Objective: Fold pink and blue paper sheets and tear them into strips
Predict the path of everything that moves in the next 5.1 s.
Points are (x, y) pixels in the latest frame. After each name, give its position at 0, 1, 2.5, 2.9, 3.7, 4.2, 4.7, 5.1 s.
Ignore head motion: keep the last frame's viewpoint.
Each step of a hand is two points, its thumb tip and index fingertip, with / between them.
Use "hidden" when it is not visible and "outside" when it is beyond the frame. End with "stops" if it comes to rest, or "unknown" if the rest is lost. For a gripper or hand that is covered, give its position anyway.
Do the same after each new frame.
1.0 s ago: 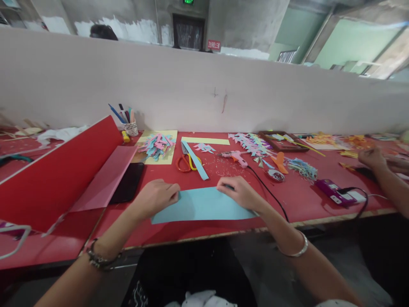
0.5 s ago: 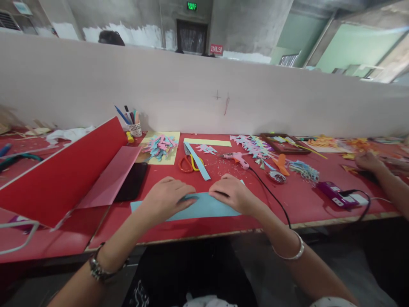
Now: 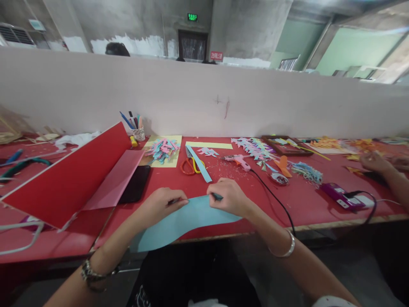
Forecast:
light blue paper sheet: (190, 216) (188, 217) (186, 203) (188, 205) (189, 205) (191, 206) (193, 207) (192, 214)
left hand: (188, 200)/(183, 208) (193, 197)/(189, 204) (182, 208)/(189, 205) (187, 211)/(188, 211) (153, 212)/(160, 209) (163, 213)/(168, 211) (145, 215)/(153, 211) (168, 218)/(165, 212)
right hand: (211, 195)/(209, 200) (197, 203)/(202, 206) (220, 198)/(220, 206) (220, 203)/(216, 201) (226, 196)/(226, 197) (216, 199)/(215, 198) (205, 206)/(205, 205) (205, 210)/(204, 212)

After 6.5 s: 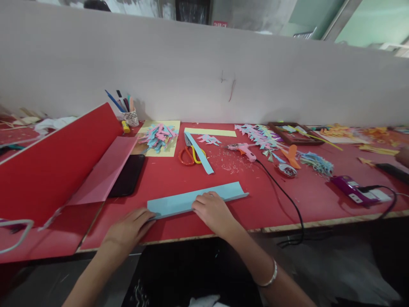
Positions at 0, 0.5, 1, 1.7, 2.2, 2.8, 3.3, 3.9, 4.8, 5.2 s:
light blue paper sheet: (195, 200) (194, 200) (195, 200) (194, 200) (185, 204) (184, 204) (186, 203) (194, 199) (200, 201) (200, 200)
left hand: (154, 216)/(155, 219) (156, 216)/(154, 217) (149, 214)/(151, 205) (147, 212)/(158, 202) (198, 217)/(200, 198) (199, 222)/(201, 200) (168, 231)/(178, 207) (165, 222)/(171, 200) (181, 221)/(181, 216) (177, 221)/(183, 211)
right hand: (194, 208)/(195, 212) (202, 204)/(205, 204) (232, 193)/(235, 192) (237, 191)/(233, 189) (198, 220)/(197, 200) (227, 210)/(225, 194) (233, 207)/(228, 192) (250, 203)/(242, 192) (215, 212)/(211, 203) (215, 207)/(210, 207)

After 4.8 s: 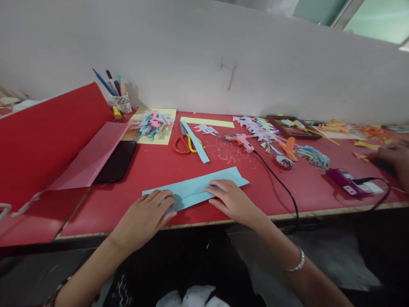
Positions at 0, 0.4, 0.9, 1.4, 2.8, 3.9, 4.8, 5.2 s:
light blue paper sheet: (195, 189) (194, 188) (194, 191) (199, 191) (198, 185) (197, 185) (195, 184) (201, 182)
left hand: (174, 209)/(174, 204) (169, 209)/(176, 199) (167, 207)/(166, 208) (172, 204)/(173, 208) (165, 201)/(160, 209) (190, 221)/(189, 206) (172, 201)/(177, 201) (175, 202)/(175, 206)
right hand: (210, 200)/(206, 191) (210, 195)/(205, 195) (207, 196)/(206, 198) (206, 199)/(199, 200) (190, 200)/(199, 200) (191, 200)/(197, 200) (202, 193)/(205, 200) (187, 202)/(192, 204)

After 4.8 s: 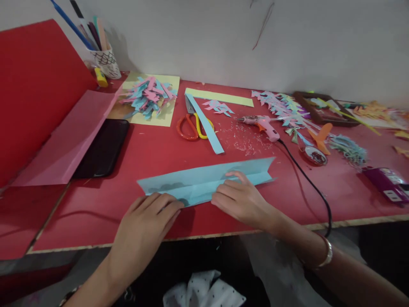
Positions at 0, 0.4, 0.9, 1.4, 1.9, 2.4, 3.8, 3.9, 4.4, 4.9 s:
light blue paper sheet: (206, 184) (214, 182) (215, 180) (216, 180) (216, 181) (216, 180) (211, 185) (211, 185) (213, 184) (206, 187)
left hand: (177, 210)/(183, 205) (181, 211)/(180, 211) (176, 199)/(164, 207) (176, 198)/(165, 205) (164, 198)/(160, 200) (153, 200)/(159, 195) (192, 231)/(200, 203) (191, 231)/(200, 203) (200, 228)/(199, 198) (217, 203)/(206, 210)
right hand: (215, 197)/(218, 203) (196, 206)/(200, 206) (196, 201)/(205, 204) (196, 198)/(205, 202) (197, 199)/(204, 204) (197, 199)/(203, 203) (259, 199)/(261, 206) (264, 200)/(265, 207) (245, 201)/(241, 206) (237, 204)/(233, 207)

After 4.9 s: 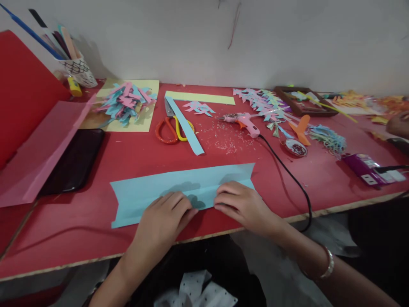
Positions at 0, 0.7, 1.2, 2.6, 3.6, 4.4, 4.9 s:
light blue paper sheet: (185, 190) (184, 189) (186, 191) (184, 188) (185, 190) (172, 195) (171, 195)
left hand: (195, 205)/(186, 214) (191, 201)/(181, 211) (193, 206)/(186, 215) (184, 204)/(177, 211) (137, 217)/(124, 226) (202, 232)/(203, 209) (210, 237)/(205, 207)
right hand: (216, 204)/(214, 207) (217, 198)/(224, 201) (218, 205)/(220, 208) (215, 197)/(225, 200) (215, 197)/(225, 200) (217, 199)/(224, 200) (225, 194)/(232, 200)

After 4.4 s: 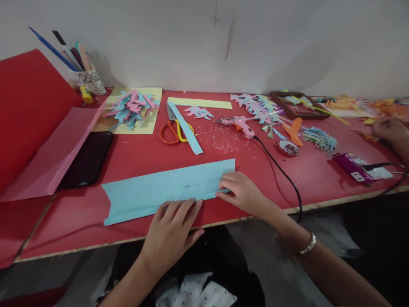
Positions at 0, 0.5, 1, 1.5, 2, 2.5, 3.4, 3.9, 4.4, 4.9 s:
left hand: (201, 222)/(201, 202) (208, 226)/(203, 200) (206, 226)/(203, 201) (203, 225)/(203, 200) (203, 224)/(202, 200) (204, 226)/(204, 200) (201, 223)/(207, 199) (203, 226)/(206, 199) (201, 195)/(200, 193) (198, 197)/(200, 196)
right hand: (214, 193)/(221, 195) (221, 189)/(228, 195) (230, 187)/(236, 191) (233, 184)/(240, 191) (233, 184)/(240, 191) (217, 193)/(221, 193) (227, 191)/(231, 191) (247, 184)/(247, 188) (210, 197)/(203, 190) (214, 196)/(215, 194)

